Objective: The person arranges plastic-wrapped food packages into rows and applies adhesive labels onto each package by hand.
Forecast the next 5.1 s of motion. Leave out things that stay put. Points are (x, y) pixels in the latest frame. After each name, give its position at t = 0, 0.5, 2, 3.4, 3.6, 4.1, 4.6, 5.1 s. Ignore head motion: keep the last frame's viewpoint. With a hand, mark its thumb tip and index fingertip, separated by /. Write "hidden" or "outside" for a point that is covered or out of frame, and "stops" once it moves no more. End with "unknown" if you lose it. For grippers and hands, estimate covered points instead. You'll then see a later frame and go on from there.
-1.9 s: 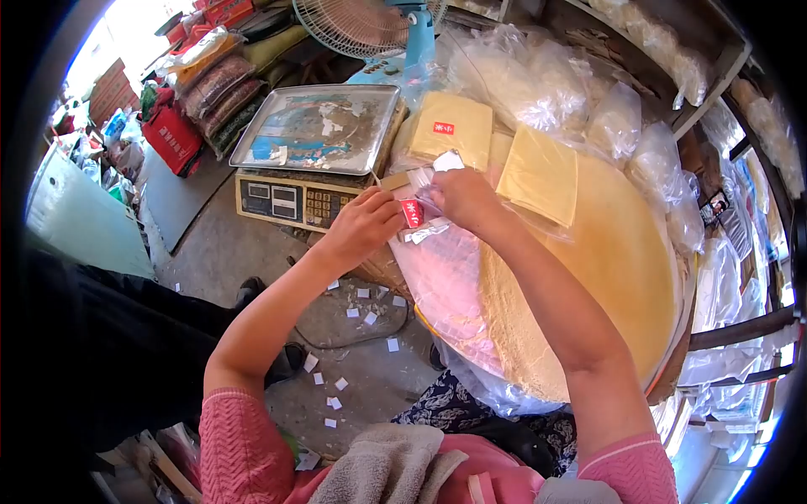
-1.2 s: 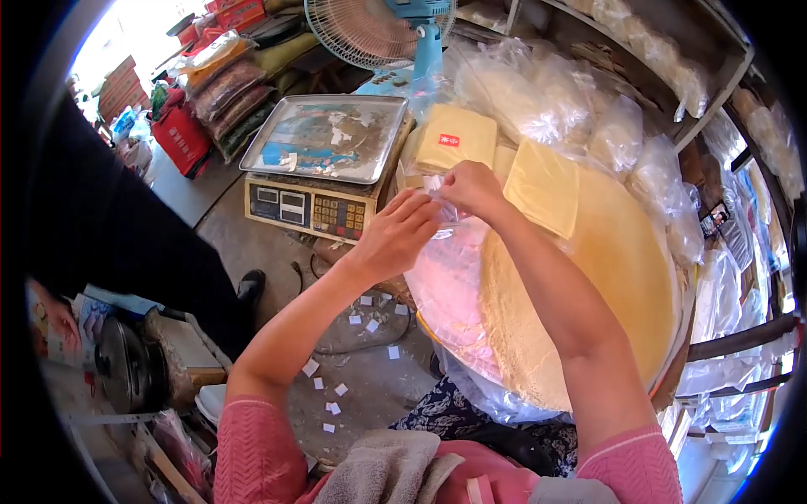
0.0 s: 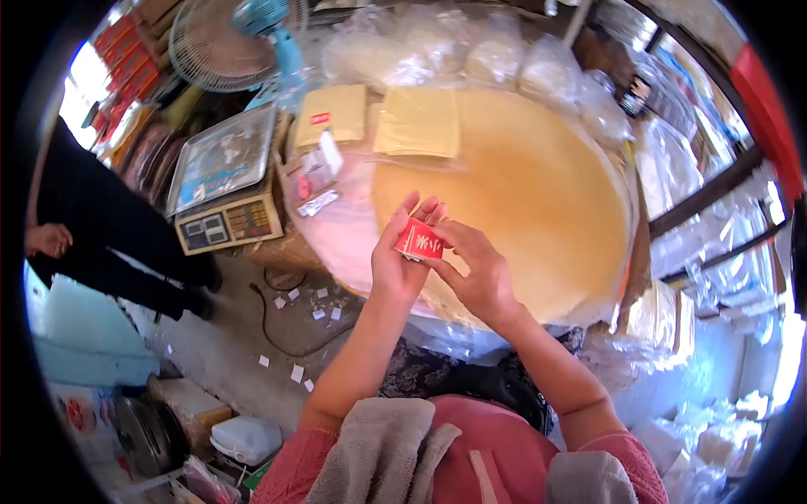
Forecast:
stack of red labels: (420, 241) (560, 289) (501, 276) (522, 280) (524, 282) (520, 278) (512, 275) (510, 272)
wrapped yellow food package: hidden hidden (688, 328) (494, 133) stops
wrapped yellow food package: hidden hidden hidden (673, 313) (673, 313) (664, 315) (683, 319) (563, 153)
left hand: (399, 213)/(414, 194) (539, 265)/(539, 246) (505, 275)/(510, 256) (516, 277)/(517, 255) (517, 279)/(515, 255) (513, 275)/(514, 252) stops
right hand: (433, 262)/(440, 230) (541, 295)/(552, 274) (704, 356)/(704, 347) (661, 320)/(663, 317) (656, 335)/(663, 338) (659, 336)/(651, 347) (719, 349)/(733, 321) (555, 175)/(548, 188)

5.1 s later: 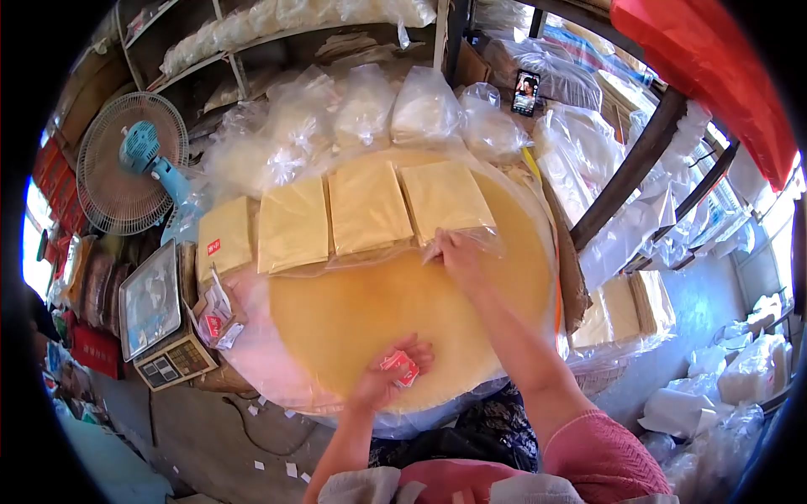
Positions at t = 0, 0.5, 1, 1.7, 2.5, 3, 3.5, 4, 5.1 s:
stack of red labels: (400, 368) (412, 371) (415, 368) (405, 369) (402, 371) (405, 372) (420, 372) (411, 368) (405, 375)
wrapped yellow food package: (653, 302) (653, 302) (653, 302) (664, 332) (513, 196) stops
wrapped yellow food package with red label: hidden hidden hidden (654, 304) (654, 304) (654, 304) (654, 304) (649, 303) (530, 291)
left hand: (407, 364)/(415, 339) (417, 369)/(416, 338) (418, 366)/(416, 334) (410, 364)/(412, 334) (406, 370)/(416, 340) (411, 369)/(414, 340) (425, 369)/(424, 336) (415, 364)/(414, 335) (411, 374)/(417, 342)
right hand: (439, 233)/(437, 248) (530, 316)/(522, 326) (656, 330)/(651, 344) (711, 315)/(707, 328) (506, 226)/(507, 240) (524, 288)/(522, 286) (650, 347)/(644, 354) (653, 328)/(651, 334) (520, 340)/(520, 356)

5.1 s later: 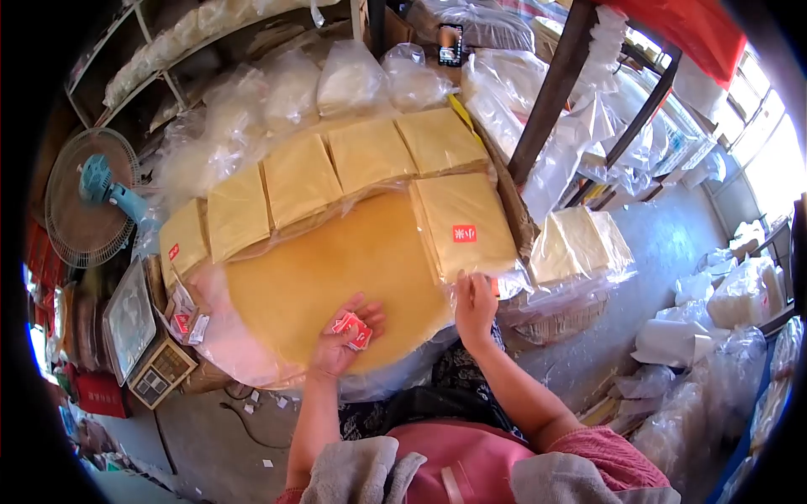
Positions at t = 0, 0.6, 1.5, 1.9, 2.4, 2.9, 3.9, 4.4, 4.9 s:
stack of red labels: (352, 330) (427, 300) (369, 342) (336, 322) (346, 325) (341, 330) (286, 365) (272, 348) (267, 371)
wrapped yellow food package: (552, 249) (552, 249) (561, 310) (381, 248) (388, 242) stops
wrapped yellow food package: (581, 241) (581, 241) (581, 241) (581, 241) (581, 241) (578, 239) (307, 280) (308, 268) (309, 272)
left hand: (355, 327)/(359, 296) (440, 293)/(442, 279) (381, 337)/(383, 320) (354, 326)/(350, 302) (360, 324)/(356, 302) (351, 323)/(346, 303) (292, 359)/(284, 335) (286, 349)/(274, 326) (270, 359)/(256, 341)
right hand: (462, 277)/(466, 294) (575, 275)/(571, 289) (650, 275)/(650, 299) (412, 276)/(402, 291) (538, 285)/(532, 295) (593, 257)/(592, 269) (345, 310)/(338, 330) (314, 314)/(310, 326) (550, 294)/(546, 306)

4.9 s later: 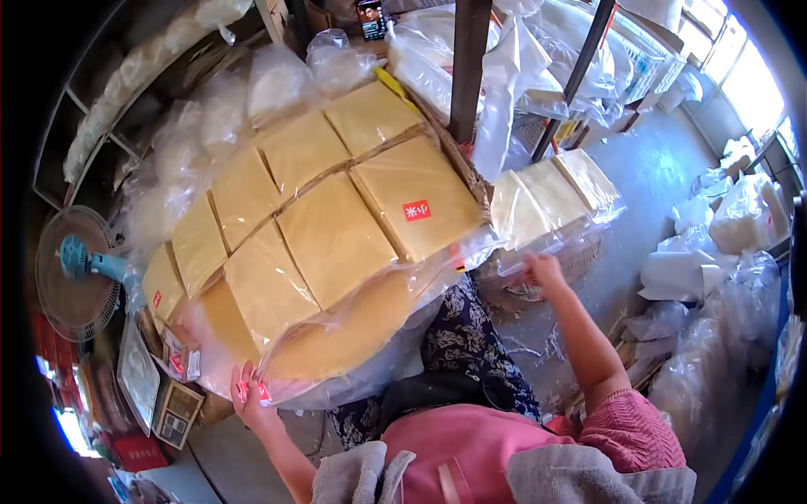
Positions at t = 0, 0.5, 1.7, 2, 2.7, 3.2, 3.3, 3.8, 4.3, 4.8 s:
stack of red labels: (253, 391) (243, 400) (223, 408) (211, 439) (316, 386) (317, 387) (320, 388) (312, 396) (306, 398) (295, 399)
wrapped yellow food package: (517, 212) (519, 206) (215, 334) stops
left hand: (252, 379)/(237, 365) (238, 391)/(229, 383) (222, 398)/(213, 388) (210, 422)/(201, 414) (304, 380)/(320, 354) (306, 379)/(323, 354) (304, 375)/(321, 352) (301, 381)/(314, 359) (316, 385)/(326, 373) (310, 387)/(317, 385)
right hand: (528, 251)/(526, 265) (543, 210)/(544, 224) (223, 366)/(224, 381) (259, 400)/(267, 400) (325, 380)/(333, 379) (337, 366)/(332, 353) (334, 370)/(330, 358) (331, 372)/(328, 362) (331, 365)/(330, 347) (319, 363)/(314, 344)

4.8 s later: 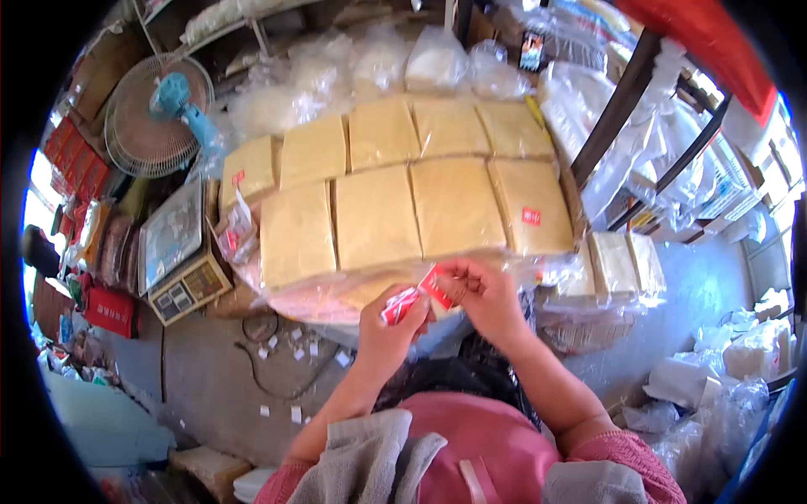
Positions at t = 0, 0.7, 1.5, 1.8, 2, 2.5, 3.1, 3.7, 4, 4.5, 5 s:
stack of red labels: (398, 305) (373, 315) (402, 312) (413, 308) (409, 309) (312, 372) (373, 326) (380, 326) (376, 327) (374, 328) (381, 332)
red adhesive label: (440, 286) (414, 290) (421, 292) (433, 290) (445, 288) (454, 207) stops
red adhesive label: hidden hidden hidden hidden hidden hidden hidden (395, 319) (419, 308) (406, 306) (399, 313)
left hand: (426, 297)/(428, 300) (400, 304)/(402, 305) (425, 306)/(423, 297) (435, 299)/(435, 295) (432, 303)/(431, 296) (323, 367)/(321, 363) (368, 306)/(396, 289) (375, 306)/(398, 289) (400, 313)/(405, 310) (399, 317)/(400, 314) (402, 322)/(398, 317)

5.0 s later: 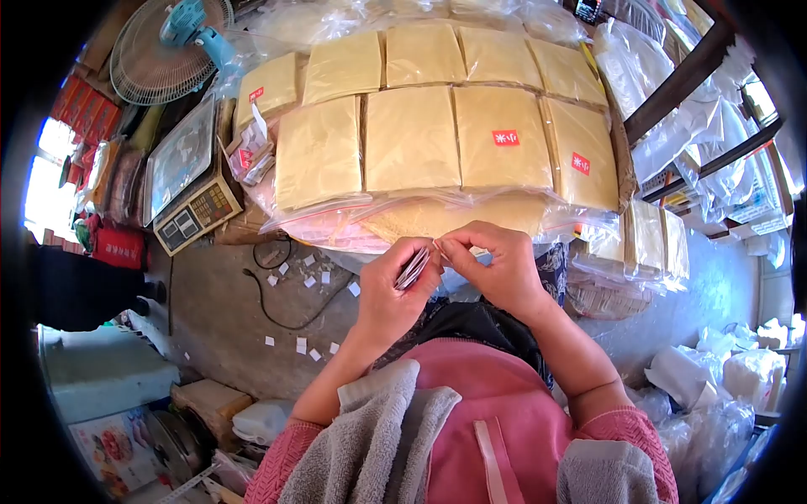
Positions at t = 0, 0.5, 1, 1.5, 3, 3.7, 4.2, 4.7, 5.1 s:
stack of red labels: (412, 268) (311, 296) (346, 255) (370, 263) (367, 271) (359, 271) (347, 270) (280, 292) (283, 283)
red adhesive label: (438, 248) (413, 120) (409, 133) stops
red adhesive label: hidden hidden hidden (379, 259) (401, 247) (370, 249) (358, 246) (304, 154) (280, 162)
left hand: (438, 260)/(434, 253) (323, 287)/(326, 283) (340, 234)/(368, 212) (354, 241)/(388, 219) (391, 261)/(397, 255) (379, 258)/(381, 253) (367, 257)/(368, 253) (293, 279)/(298, 275) (276, 266)/(289, 245)
right hand: (453, 247)/(449, 243) (423, 114)/(424, 114) (373, 261)/(377, 243) (394, 252)/(399, 249) (414, 236)/(408, 226) (394, 255)/(391, 245) (379, 245)/(378, 244) (318, 148)/(321, 147) (299, 209)/(301, 199)

